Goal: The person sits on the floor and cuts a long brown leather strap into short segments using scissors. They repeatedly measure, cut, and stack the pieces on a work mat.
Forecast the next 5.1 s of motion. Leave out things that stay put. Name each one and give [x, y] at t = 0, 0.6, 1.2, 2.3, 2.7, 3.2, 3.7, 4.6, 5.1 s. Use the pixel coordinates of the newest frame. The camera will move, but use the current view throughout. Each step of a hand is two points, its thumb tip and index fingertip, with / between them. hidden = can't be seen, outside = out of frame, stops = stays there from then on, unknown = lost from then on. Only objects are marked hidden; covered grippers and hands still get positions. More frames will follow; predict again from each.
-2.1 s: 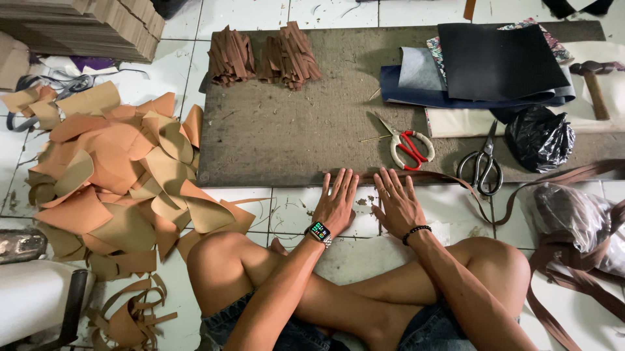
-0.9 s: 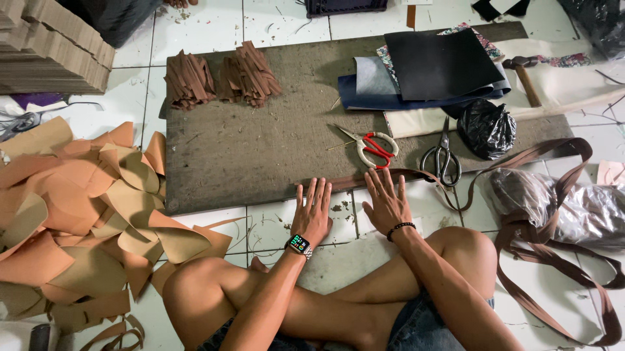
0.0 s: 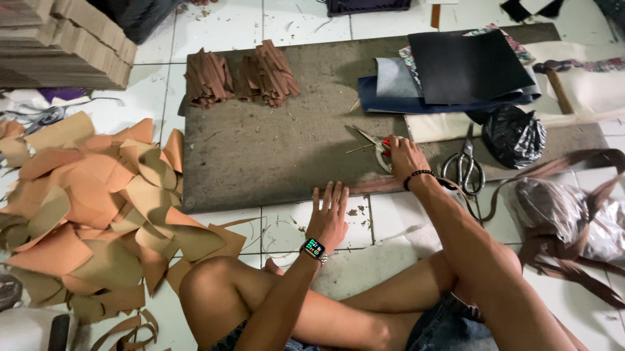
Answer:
red and white handled scissors: [381, 148] [381, 225] [371, 233] [367, 232] [363, 233] [359, 224] [357, 218] [358, 215] [358, 212]
long brown strap: [451, 185] [451, 183] [451, 184] [452, 185] [437, 189] [431, 192] stops
left hand: [342, 221]/[347, 189] [340, 221]/[346, 188] [342, 221]/[351, 189] [339, 216]/[352, 190] [340, 192]/[338, 177] [339, 191]/[335, 194] stops
right hand: [394, 161]/[392, 139] [367, 219]/[367, 224] [361, 225]/[365, 234] [360, 224]/[364, 231] [357, 233]/[361, 234] [352, 228]/[355, 228] [349, 224]/[351, 225] [349, 219]/[353, 222] [346, 216]/[350, 220]

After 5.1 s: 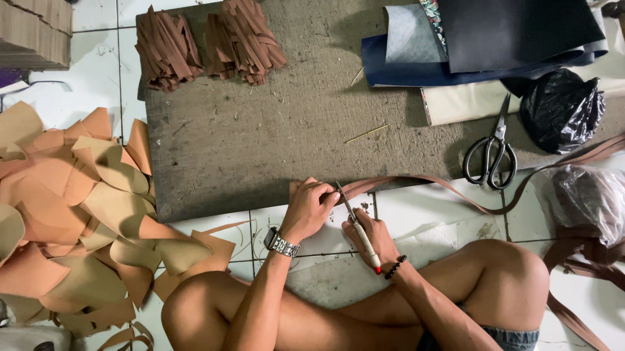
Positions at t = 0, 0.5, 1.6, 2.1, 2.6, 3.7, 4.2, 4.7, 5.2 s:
red and white handled scissors: [358, 229] [363, 226] [361, 227] [387, 214] [378, 213] [421, 142] stops
long brown strap: [445, 184] [448, 186] [448, 186] [448, 193] [455, 191] [497, 229] [495, 218] [488, 212] [483, 200]
short brown strap piece: hidden [315, 188] [299, 136] stops
left hand: [337, 195]/[334, 200] [336, 189]/[333, 194] [303, 155]/[298, 135] [338, 189]/[329, 188] [318, 207]/[315, 212] [336, 247]/[330, 256] [331, 243]/[324, 244] [322, 235]/[319, 236] [311, 205]/[306, 209]
right hand: [345, 223]/[351, 226] [353, 221]/[355, 222] [348, 224]/[352, 222] [375, 211]/[375, 212] [371, 211]/[377, 200] [351, 264]/[352, 261] [355, 259]/[367, 255] [365, 239]/[370, 238] [371, 204]/[382, 197]

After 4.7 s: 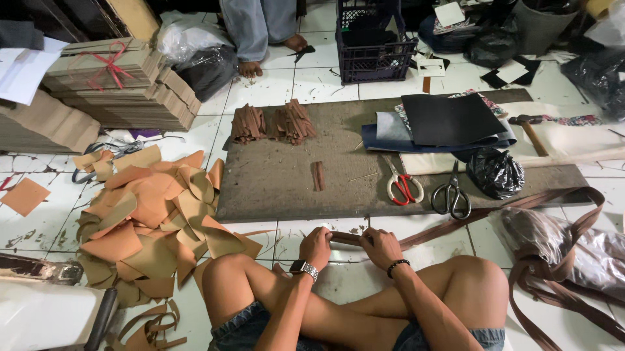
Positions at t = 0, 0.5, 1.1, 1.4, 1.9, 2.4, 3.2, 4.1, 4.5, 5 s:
long brown strap: [449, 226] [444, 215] [436, 208] [433, 212] stops
left hand: [330, 233]/[328, 237] [324, 212]/[320, 217] [321, 208]/[318, 211] [335, 218]/[335, 202] [352, 223]/[343, 200] [353, 227]/[344, 202] [352, 229]/[343, 203] stops
right hand: [360, 238]/[365, 240] [365, 213]/[374, 213] [361, 206]/[368, 206] [360, 206]/[367, 206] [360, 207]/[368, 206] [360, 206]/[368, 205] [361, 207]/[369, 200] [363, 204]/[365, 202] [362, 213]/[358, 206] [355, 226]/[355, 204]

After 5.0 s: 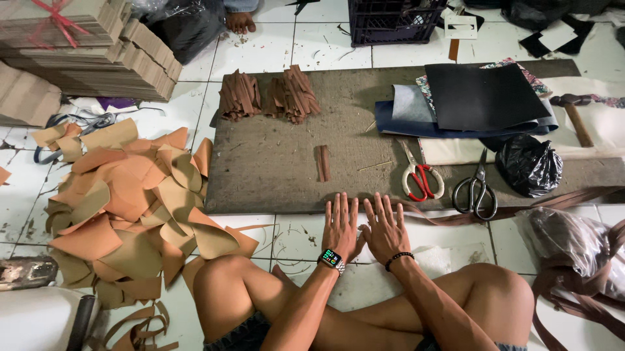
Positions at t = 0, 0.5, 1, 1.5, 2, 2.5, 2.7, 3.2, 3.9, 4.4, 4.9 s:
red and white handled scissors: [419, 175] [419, 175] [419, 175] [419, 175] [424, 173] [389, 244] [380, 250] [378, 248] [374, 247] [373, 246] [374, 252]
long brown strap: [456, 219] [457, 219] [456, 220] [459, 218] [471, 217] [456, 218] [458, 218] [457, 218] [458, 218] [460, 218] [463, 213]
left hand: [363, 230]/[355, 200] [360, 228]/[356, 199] [353, 230]/[361, 200] [360, 232]/[360, 199] [359, 232]/[360, 200] [358, 233]/[360, 199] [358, 232]/[360, 199] [362, 230]/[360, 199] [364, 229]/[361, 199] [364, 233]/[359, 197] [358, 207]/[354, 207]
right hand: [363, 226]/[365, 201] [366, 229]/[369, 200] [372, 228]/[383, 199] [410, 196]/[411, 189] [420, 186]/[429, 159] [377, 243]/[380, 227] [367, 244]/[372, 251] [365, 238]/[370, 248] [361, 234]/[368, 246] [363, 235]/[370, 247] [362, 246]/[371, 249]

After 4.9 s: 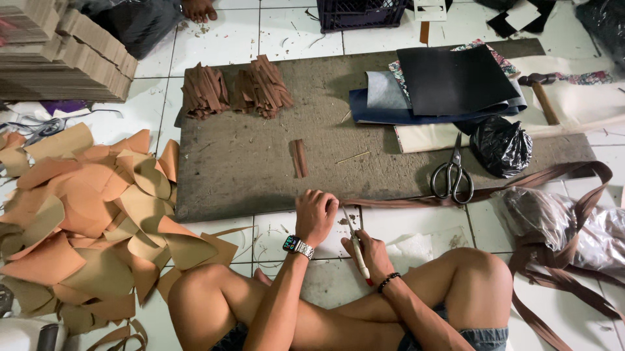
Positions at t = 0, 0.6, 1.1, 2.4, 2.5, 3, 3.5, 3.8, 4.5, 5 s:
red and white handled scissors: [356, 247] [357, 246] [354, 249] [356, 254] [356, 254] [354, 251] [352, 250] [353, 249] [363, 235] [374, 196]
left hand: [338, 202]/[334, 202] [333, 213]/[333, 199] [330, 215]/[329, 220] [329, 222]/[330, 225] [330, 221]/[329, 224] [332, 223]/[331, 226] [333, 224]/[332, 226] [333, 222]/[333, 225] [336, 224]/[335, 216] [320, 227]/[319, 209]
right hand: [345, 241]/[353, 242] [343, 241]/[353, 251] [343, 247]/[348, 249] [342, 251]/[349, 255] [342, 250]/[349, 256] [343, 248]/[351, 256] [343, 248]/[349, 252] [345, 247]/[352, 254] [356, 234]/[362, 227] [376, 207]/[384, 191]

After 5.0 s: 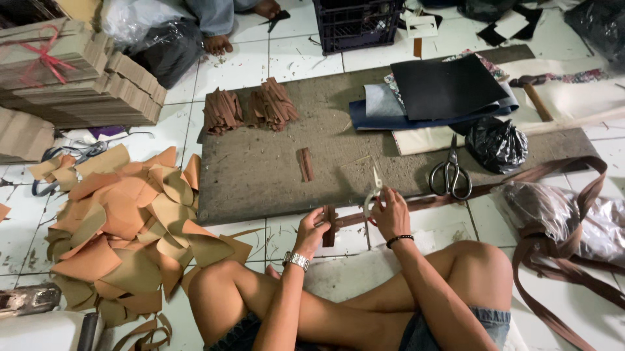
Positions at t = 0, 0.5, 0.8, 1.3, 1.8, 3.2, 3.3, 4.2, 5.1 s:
red and white handled scissors: [374, 194] [393, 177] stops
short brown strap piece: [329, 226] [328, 224] [328, 219] [330, 227] [337, 222] [328, 173] [316, 158] [304, 164] [304, 164]
left hand: [325, 224]/[324, 209] [325, 221]/[323, 206] [329, 216]/[325, 200] [322, 214]/[314, 209] [328, 229]/[325, 229] [351, 244]/[350, 249] [349, 241]/[349, 245] [337, 224]/[336, 223] [335, 232]/[331, 230]
right hand: [375, 203]/[383, 188] [386, 183]/[385, 181] [340, 221]/[339, 207] [333, 240]/[335, 243] [350, 227]/[351, 229] [329, 180]/[330, 169] [313, 163]/[316, 151] [364, 223]/[364, 218] [390, 201]/[399, 192]

